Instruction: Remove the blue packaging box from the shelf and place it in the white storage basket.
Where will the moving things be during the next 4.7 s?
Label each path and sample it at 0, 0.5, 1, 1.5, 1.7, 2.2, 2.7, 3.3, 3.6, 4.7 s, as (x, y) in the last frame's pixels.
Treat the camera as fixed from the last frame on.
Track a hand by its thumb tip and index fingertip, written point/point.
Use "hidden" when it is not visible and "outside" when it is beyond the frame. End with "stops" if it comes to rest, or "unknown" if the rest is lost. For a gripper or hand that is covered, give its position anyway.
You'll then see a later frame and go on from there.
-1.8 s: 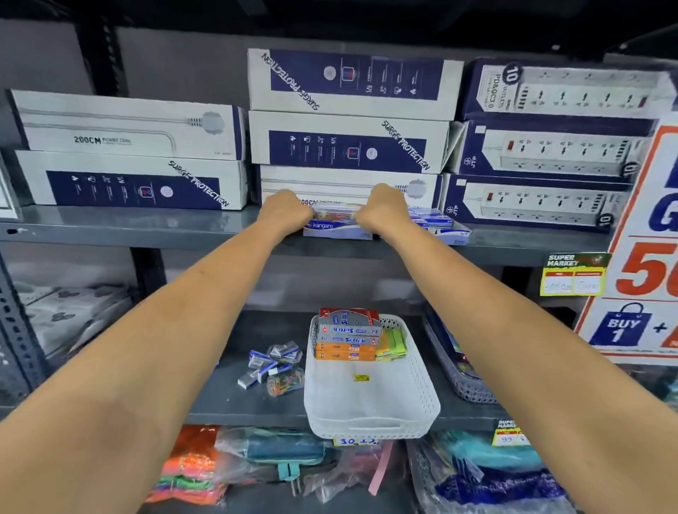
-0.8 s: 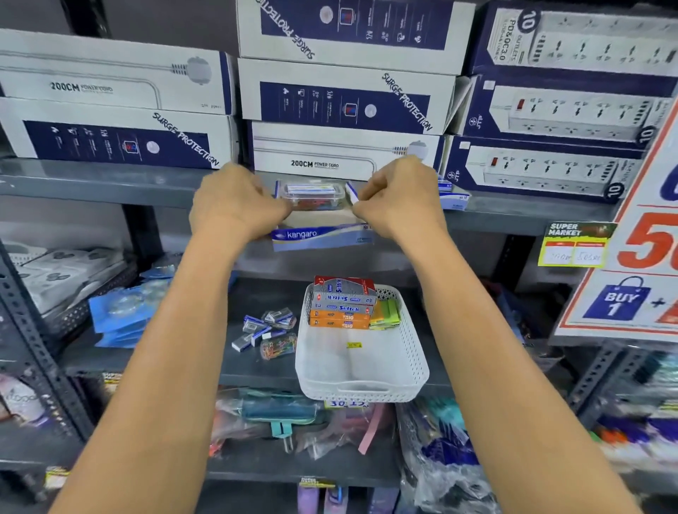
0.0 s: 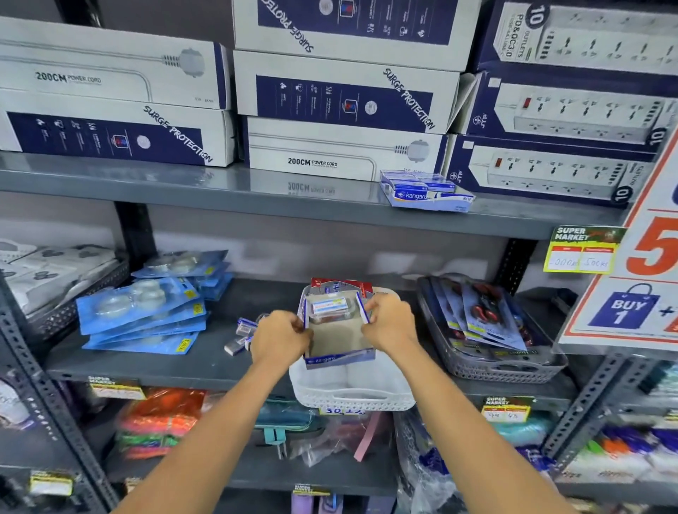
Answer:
shallow blue Kangaro cardboard tray: (337, 334) (330, 360) (329, 368) stops
blue Kangaro box of staple packs: (426, 192) (426, 192) (426, 192) (426, 192) (426, 192) (424, 190) (431, 197) (442, 240) (418, 281) (383, 364)
left hand: (307, 333)/(303, 339) (301, 365)/(294, 351) (285, 356)/(290, 348) (360, 264)/(349, 265) (382, 174)/(380, 183) (391, 175)/(391, 188) (389, 177)/(388, 192) (388, 209)/(375, 233) (380, 270)/(369, 281) (358, 368)/(359, 364)
right hand: (374, 329)/(366, 315) (357, 366)/(356, 358) (347, 382)/(352, 372) (390, 280)/(389, 283) (469, 174)/(467, 192) (442, 182)/(450, 190) (454, 187)/(461, 193) (467, 232)/(466, 232) (451, 271)/(441, 268) (418, 358)/(412, 351)

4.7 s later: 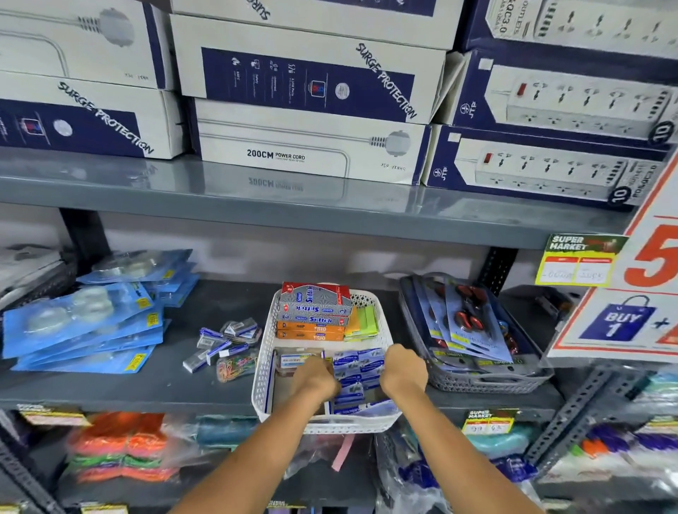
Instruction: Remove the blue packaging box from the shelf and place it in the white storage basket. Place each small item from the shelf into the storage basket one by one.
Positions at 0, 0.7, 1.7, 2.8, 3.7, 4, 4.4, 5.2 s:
blue Kangaro box of staple packs: (359, 382) (343, 380) (331, 374) stops
small blue staple packs: (239, 327) (239, 327) (239, 327) (239, 323) (223, 334) (242, 308) (236, 321) (243, 308)
left hand: (332, 386)/(333, 381) (283, 337)/(271, 321) (200, 405)/(172, 343) stops
right hand: (397, 374)/(391, 366) (365, 364)/(361, 357) (250, 327)/(235, 314) (248, 332)/(243, 319) (224, 331)/(222, 331) (245, 299)/(244, 301) (237, 323)/(239, 318) (236, 317)/(239, 294)

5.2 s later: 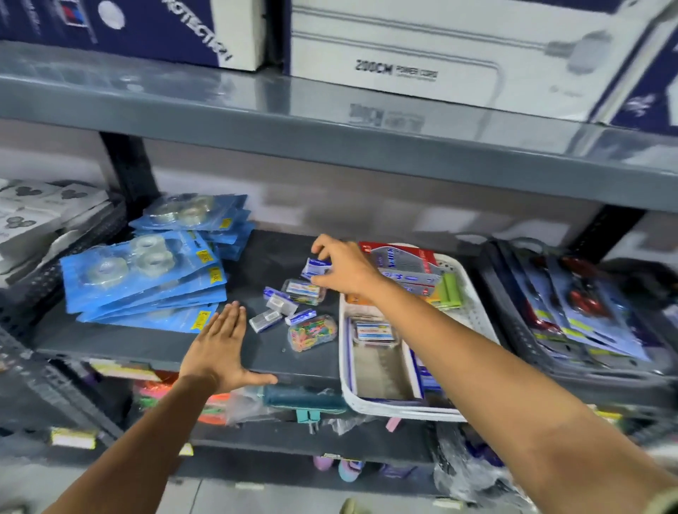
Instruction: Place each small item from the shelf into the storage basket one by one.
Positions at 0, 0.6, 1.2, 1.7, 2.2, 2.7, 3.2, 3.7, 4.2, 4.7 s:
small blue staple packs: (316, 269) (443, 342) (463, 362) (460, 357) hidden hidden hidden hidden hidden hidden
small blue staple packs: (282, 305) (282, 305) (282, 305) (282, 305) (282, 305) (287, 299) (294, 292) (299, 321) (294, 320) (307, 296)
left hand: (277, 374)/(241, 304) (298, 375)/(250, 311) (297, 373)/(252, 309) (298, 377)/(252, 309) (290, 378)/(252, 307) stops
right hand: (313, 281)/(314, 254) (443, 358)/(428, 325) (467, 396)/(454, 365) (456, 389)/(453, 349) (331, 300)/(337, 293) (296, 305)/(296, 295) (293, 299)/(298, 289) (307, 331)/(302, 316) (298, 335)/(299, 317) (306, 307)/(302, 292)

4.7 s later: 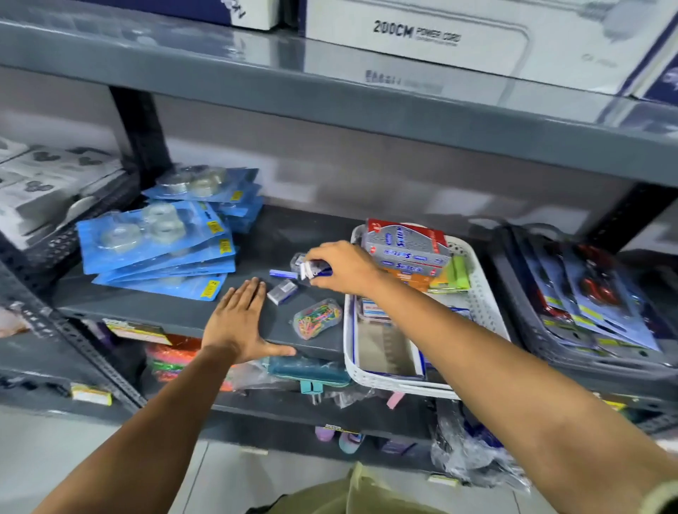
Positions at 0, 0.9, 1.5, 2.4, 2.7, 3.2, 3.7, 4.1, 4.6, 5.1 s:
small blue staple packs: (314, 269) (453, 366) (448, 366) (464, 367) (470, 358) hidden hidden hidden hidden hidden
small blue staple packs: (282, 291) (282, 291) (282, 291) (282, 291) (282, 291) (282, 291) (288, 297) (295, 297) stops
left hand: (295, 348)/(259, 280) (325, 355)/(278, 290) (325, 354)/(279, 288) (310, 357)/(278, 286) (303, 354)/(267, 280) stops
right hand: (312, 280)/(308, 266) (457, 379)/(441, 352) (448, 381)/(441, 358) (438, 351)/(447, 340) (385, 299)/(401, 297) (287, 272)/(296, 266) (288, 288)/(287, 290) (286, 278)/(290, 268) (288, 268)/(289, 266) (316, 281)/(315, 290)

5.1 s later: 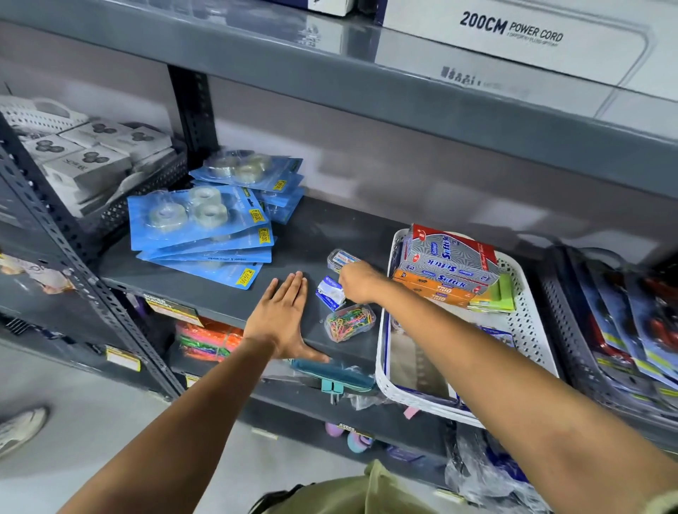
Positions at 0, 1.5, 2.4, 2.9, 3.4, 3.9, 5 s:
small blue staple packs: (332, 293) (447, 312) (514, 395) (515, 401) hidden hidden hidden
clear case of colored paper clips: (350, 322) (350, 322) (350, 322) (350, 322) (350, 322) (341, 328) (368, 314)
left hand: (333, 356)/(304, 275) (360, 367)/(327, 286) (361, 364)/(330, 284) (361, 367)/(330, 283) (336, 360)/(319, 278) stops
right hand: (352, 283)/(350, 291) (439, 323)/(442, 306) (526, 415)/(510, 385) (514, 416)/(507, 392) (389, 313)/(386, 293) (351, 329)/(337, 308) (371, 346)/(385, 299)

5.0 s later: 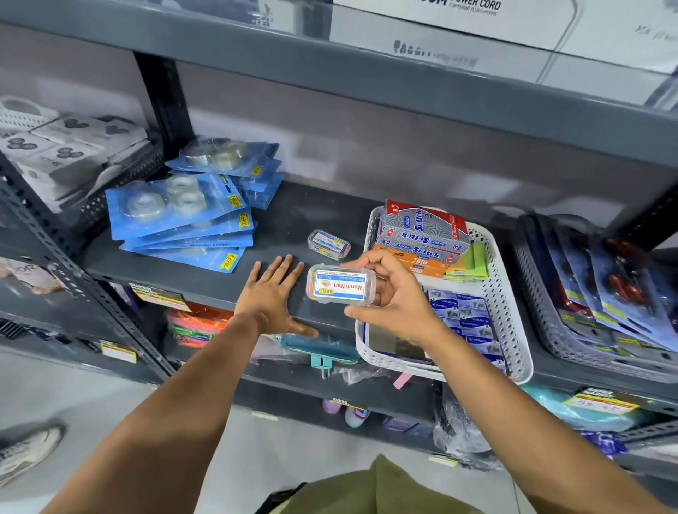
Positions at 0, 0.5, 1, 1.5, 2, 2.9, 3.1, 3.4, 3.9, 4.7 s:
clear case of colored paper clips: (341, 284) (369, 292) (400, 308) (399, 314) (389, 314) stops
clear case of colored paper clips: (328, 245) (328, 245) (328, 245) (328, 245) (328, 245) (318, 242) (316, 252) (315, 246) (363, 262) (393, 331)
right hand: (344, 313)/(355, 268) (383, 278)/(379, 282) (416, 291)/(412, 311) (391, 319)/(411, 304) (385, 325)/(389, 303) (320, 257)/(324, 228) (313, 259)/(319, 243) (313, 260)/(317, 232) (371, 292)/(378, 253) (388, 348)/(379, 312)

